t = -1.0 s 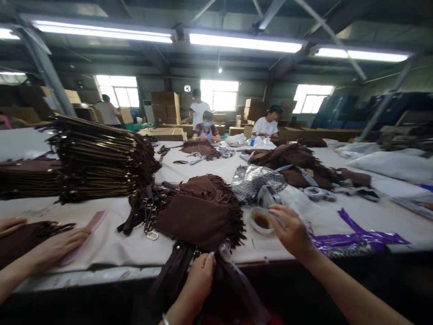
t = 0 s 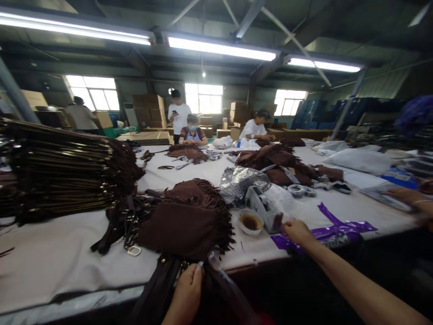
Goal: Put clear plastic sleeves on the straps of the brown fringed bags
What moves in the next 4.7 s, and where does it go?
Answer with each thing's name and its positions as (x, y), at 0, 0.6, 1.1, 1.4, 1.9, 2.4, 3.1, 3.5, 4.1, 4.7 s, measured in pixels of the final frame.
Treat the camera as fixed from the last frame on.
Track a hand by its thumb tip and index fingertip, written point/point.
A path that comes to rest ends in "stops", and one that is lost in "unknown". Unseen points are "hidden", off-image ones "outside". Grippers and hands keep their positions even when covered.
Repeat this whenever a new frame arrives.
brown strap in clear plastic sleeve: (225, 278) (227, 300) (228, 298) (226, 297) (228, 297) (201, 282) (198, 281) (199, 279) (190, 284) (188, 295)
left hand: (202, 264)/(202, 281) (198, 278)/(201, 282) (195, 280)/(195, 271) (194, 279)/(195, 284) (192, 283)/(197, 277) (196, 275)/(199, 286) (197, 273)/(196, 288) (195, 278)/(198, 296) (190, 280)/(191, 298) (186, 282)/(192, 296)
right hand: (282, 228)/(286, 235) (200, 268)/(203, 278) (200, 272)/(204, 279) (200, 265)/(203, 275) (200, 270)/(201, 278) (203, 273)/(202, 269) (205, 276)/(204, 270) (200, 277)/(204, 295) (191, 277)/(189, 284) (190, 270)/(189, 272)

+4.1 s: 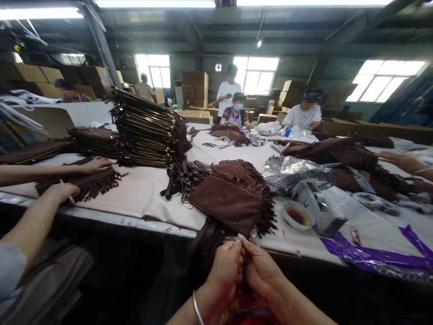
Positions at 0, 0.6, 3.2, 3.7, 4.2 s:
left hand: (241, 238)/(239, 252) (237, 238)/(242, 251) (224, 197)/(219, 200) (222, 211)/(223, 202) (235, 197)/(234, 202)

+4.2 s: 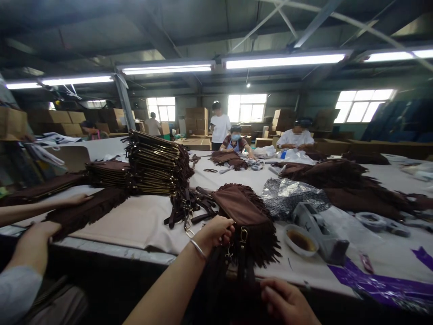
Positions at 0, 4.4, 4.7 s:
clear plastic sleeve: hidden (292, 259) (276, 275)
right hand: (264, 289)/(258, 288) (286, 247)/(288, 253) (269, 254)/(270, 268)

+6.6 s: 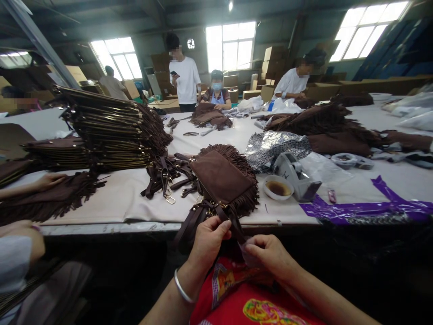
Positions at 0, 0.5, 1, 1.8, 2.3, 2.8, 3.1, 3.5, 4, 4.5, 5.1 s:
brown strap with gold clasp: (233, 227) (238, 234) (242, 242) (232, 241) (231, 245) (224, 242) (223, 241) (224, 243) (219, 251) (220, 252) (221, 249)
clear plastic sleeve: (249, 255) (250, 258) (255, 269) (234, 246) (231, 248) (224, 242) (223, 241) (223, 251) (217, 259) (218, 260) (221, 255)
left hand: (231, 221)/(231, 226) (241, 230)/(240, 235) (229, 203)/(231, 206) (229, 216)/(231, 221) (232, 220)/(232, 226) (232, 241)/(232, 241) (224, 272)/(231, 277) (232, 213)/(233, 218) (229, 217)/(230, 223) (233, 222)/(230, 227) (229, 220)/(230, 228)
right hand: (244, 246)/(246, 254) (242, 245)/(247, 252) (242, 247)/(247, 259) (225, 208)/(225, 199) (224, 208)/(224, 211) (228, 192)/(231, 198) (232, 191)/(235, 197) (230, 195)/(235, 202) (233, 219)/(228, 216) (229, 219)/(229, 221) (244, 219)/(236, 217)

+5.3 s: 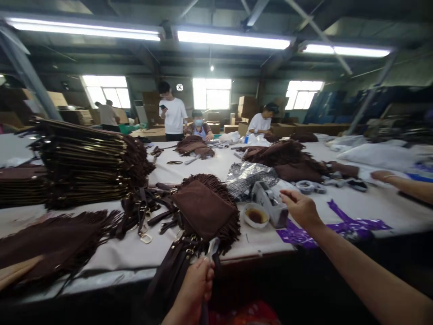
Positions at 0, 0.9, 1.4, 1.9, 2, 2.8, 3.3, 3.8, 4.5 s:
brown strap with gold clasp: (207, 280) (204, 286) (202, 289) (200, 277) (201, 278) (201, 308) (201, 309) (204, 306) (214, 306)
clear plastic sleeve: (207, 280) (203, 289) (201, 294) (201, 268) (202, 268) (201, 314) (201, 318) (204, 312) (213, 314)
right hand: (282, 199)/(279, 196) (292, 212)/(292, 216) (255, 242)/(260, 251) (204, 260)/(208, 269) (204, 261)/(208, 270) (205, 267)/(208, 272) (207, 265)/(205, 272) (210, 264)/(211, 270) (213, 268)/(211, 271)

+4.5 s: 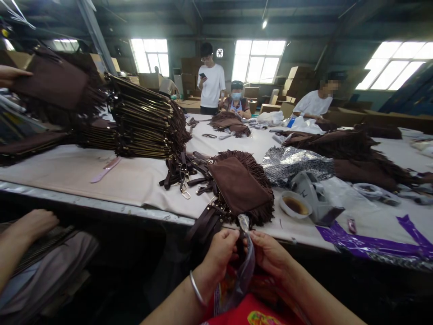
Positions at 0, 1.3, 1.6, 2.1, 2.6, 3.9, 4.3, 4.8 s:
brown strap with gold clasp: (246, 264) (244, 261) (244, 261) (244, 261) (232, 264) (257, 241) (255, 245) (253, 240)
clear plastic sleeve: (246, 269) (244, 268) (244, 265) (244, 266) (231, 269) (261, 252) (254, 249) (254, 242)
left hand: (241, 233)/(241, 239) (241, 234)/(238, 238) (237, 231)/(240, 236) (242, 246)/(246, 243) (245, 231)/(245, 239) (246, 222)/(244, 229) (250, 221)/(248, 230) (250, 216)/(248, 227)
right hand: (248, 234)/(245, 236) (246, 236)/(245, 242) (241, 235)/(246, 242) (243, 236)/(243, 242) (245, 241)/(239, 241) (258, 220)/(254, 230) (253, 225)/(254, 235) (258, 237)/(255, 233)

